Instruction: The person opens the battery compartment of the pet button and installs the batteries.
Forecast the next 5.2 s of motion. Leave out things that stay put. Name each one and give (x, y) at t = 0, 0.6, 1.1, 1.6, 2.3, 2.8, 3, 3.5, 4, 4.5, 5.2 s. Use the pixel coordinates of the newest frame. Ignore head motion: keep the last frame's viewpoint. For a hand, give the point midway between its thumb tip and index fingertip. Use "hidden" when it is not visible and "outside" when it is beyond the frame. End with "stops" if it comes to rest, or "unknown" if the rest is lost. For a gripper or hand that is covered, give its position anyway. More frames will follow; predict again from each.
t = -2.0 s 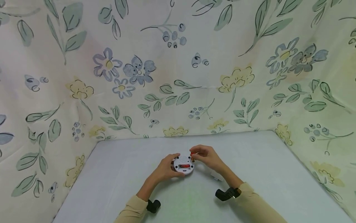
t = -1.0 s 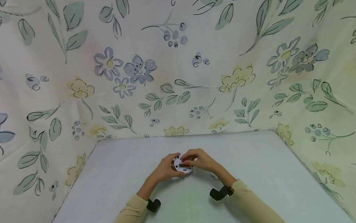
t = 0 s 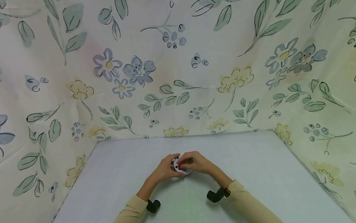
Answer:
right hand: (179, 167) (183, 167) (182, 171) (181, 173) (183, 174) (191, 162) (197, 160) (207, 160) (215, 166) (216, 176) (217, 178)

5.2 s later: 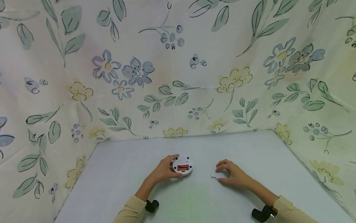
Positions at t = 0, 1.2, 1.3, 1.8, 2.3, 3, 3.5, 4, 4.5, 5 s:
white battery cover: (218, 174) (215, 168) (214, 168) (208, 166) (200, 164) (190, 164) (185, 166) stops
right hand: (217, 178) (215, 171) (215, 170) (208, 168) (200, 166) (190, 166) (184, 169) stops

